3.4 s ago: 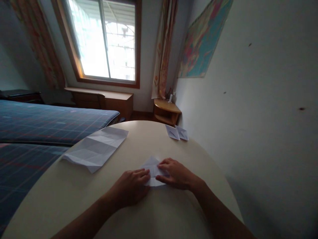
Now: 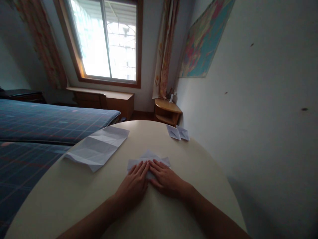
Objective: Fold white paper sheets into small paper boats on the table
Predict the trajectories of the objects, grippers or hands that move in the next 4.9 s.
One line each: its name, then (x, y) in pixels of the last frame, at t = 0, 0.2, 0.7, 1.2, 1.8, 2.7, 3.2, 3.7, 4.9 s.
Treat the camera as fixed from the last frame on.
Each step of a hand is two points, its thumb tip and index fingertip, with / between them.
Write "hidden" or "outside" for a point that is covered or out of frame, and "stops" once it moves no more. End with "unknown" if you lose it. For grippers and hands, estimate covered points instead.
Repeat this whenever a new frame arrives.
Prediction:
white paper sheet folded into a triangular hat shape: (149, 165) (149, 165) (150, 165) (150, 165) (150, 164) (151, 164) (151, 164) (152, 164) (148, 172)
left hand: (145, 179)/(151, 165) (148, 180)/(149, 164) (149, 182)/(151, 166) (148, 178)/(150, 165) (147, 172)/(150, 161) (147, 174)/(151, 161) (148, 175)/(152, 160) (149, 175)/(151, 161) (151, 181)/(152, 174)
right hand: (149, 181)/(146, 165) (149, 181)/(148, 163) (150, 177)/(152, 161) (152, 179)/(153, 163) (150, 179)/(150, 163) (151, 177)/(151, 166) (152, 175)/(151, 162) (156, 177)/(161, 162) (161, 168)/(156, 165)

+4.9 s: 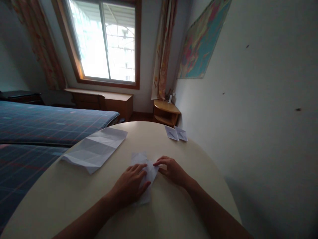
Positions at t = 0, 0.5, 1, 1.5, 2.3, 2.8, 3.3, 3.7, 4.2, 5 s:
white paper sheet folded into a triangular hat shape: (146, 173) (144, 169) (149, 164) (148, 165) (144, 172) (144, 175) (143, 176) (143, 175) (145, 174) (147, 174)
left hand: (148, 182)/(149, 175) (141, 183)/(149, 179) (141, 167)/(143, 166) (136, 162)/(133, 155) (138, 172)/(138, 165) (141, 170)/(147, 163) (138, 170)/(145, 162) (132, 168)/(131, 167) (129, 172)/(129, 169) (128, 174)/(129, 172)
right hand: (158, 169)/(153, 167) (154, 176)/(151, 172) (160, 163)/(159, 163) (162, 157)/(162, 152) (150, 173)/(147, 161) (147, 181)/(144, 166) (143, 182)/(144, 163) (145, 179)/(147, 160) (146, 179)/(140, 170) (141, 186)/(137, 174)

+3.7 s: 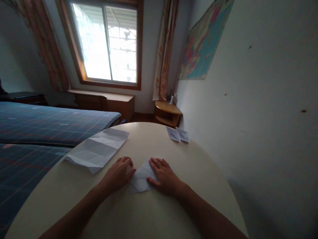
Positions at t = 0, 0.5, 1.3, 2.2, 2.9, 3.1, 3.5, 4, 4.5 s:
white paper sheet folded into a triangular hat shape: (145, 176) (147, 175) (149, 176) (150, 175) (153, 176) (152, 176) (153, 176) (154, 175) (157, 174)
left hand: (133, 169)/(133, 168) (131, 173)/(131, 170) (130, 175)/(130, 173) (135, 174)/(136, 176) (136, 178)/(138, 181) (133, 181)/(134, 184) (133, 182)/(130, 185) (134, 188)/(141, 185) (142, 188)/(143, 182)
right hand: (147, 180)/(149, 161) (148, 180)/(142, 171) (143, 187)/(139, 175) (143, 188)/(139, 175) (143, 187)/(140, 170) (142, 187)/(140, 170) (141, 187)/(138, 171) (143, 186)/(142, 169) (171, 168)/(171, 162)

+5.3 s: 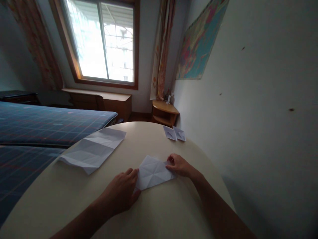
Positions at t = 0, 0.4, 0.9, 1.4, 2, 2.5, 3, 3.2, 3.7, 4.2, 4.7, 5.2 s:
white paper sheet folded into a triangular hat shape: (153, 173) (152, 172) (150, 172) (147, 166) stops
left hand: (138, 189)/(140, 177) (139, 188)/(140, 178) (135, 186)/(139, 180) (133, 177)/(135, 177) (131, 177)/(132, 180) (130, 176)/(131, 179) (129, 169)/(130, 171) (129, 167)/(133, 165) (128, 168)/(134, 162) (133, 174)/(144, 172) (133, 178)/(144, 171) (134, 175)/(133, 168)
right hand: (167, 167)/(167, 162) (167, 167)/(164, 165) (162, 174)/(164, 173) (152, 177)/(156, 163) (163, 173)/(164, 173) (165, 170)/(162, 170) (159, 167)/(162, 170) (159, 165)/(162, 169) (160, 164)/(163, 167) (162, 163)/(166, 162) (142, 180)/(145, 164) (150, 173)/(157, 160)

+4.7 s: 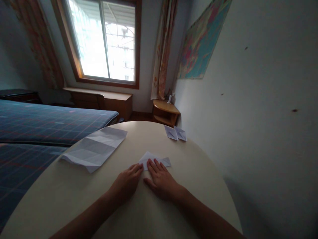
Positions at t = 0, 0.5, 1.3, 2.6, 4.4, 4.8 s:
white paper sheet folded into a triangular hat shape: (150, 163) (148, 163) (143, 175) (146, 173) (148, 167) (147, 161)
left hand: (135, 177)/(146, 170) (136, 174)/(135, 167) (143, 178)/(139, 162) (142, 188)/(147, 178) (140, 172)/(142, 168) (135, 165)/(134, 166)
right hand: (144, 179)/(147, 163) (152, 172)/(158, 159) (150, 183)/(147, 182) (153, 187)/(147, 172) (158, 165)/(155, 166) (157, 163)/(158, 163)

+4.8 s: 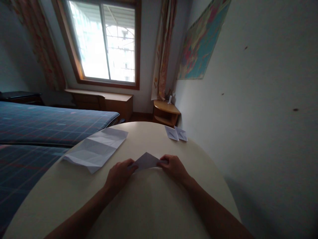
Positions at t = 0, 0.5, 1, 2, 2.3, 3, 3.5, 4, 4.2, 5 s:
white paper sheet folded into a triangular hat shape: (147, 161) (147, 155) (146, 152) (146, 151) (146, 151) (147, 151) (147, 153) (146, 155) (145, 157) (148, 155)
left hand: (135, 165)/(135, 167) (134, 161)/(133, 158) (136, 158)/(131, 157) (133, 155)/(132, 154) (131, 154)/(132, 153) (134, 156)/(135, 153) (134, 156)/(134, 154) (132, 158)/(133, 155) (132, 157)/(134, 156) (143, 164)/(146, 164)
right hand: (158, 163)/(158, 163) (160, 155)/(161, 156) (162, 152)/(165, 153) (159, 159)/(160, 151) (159, 159)/(159, 150) (162, 154)/(161, 149) (162, 155)/(159, 150) (163, 157)/(157, 154) (161, 157)/(157, 152) (162, 159)/(156, 150)

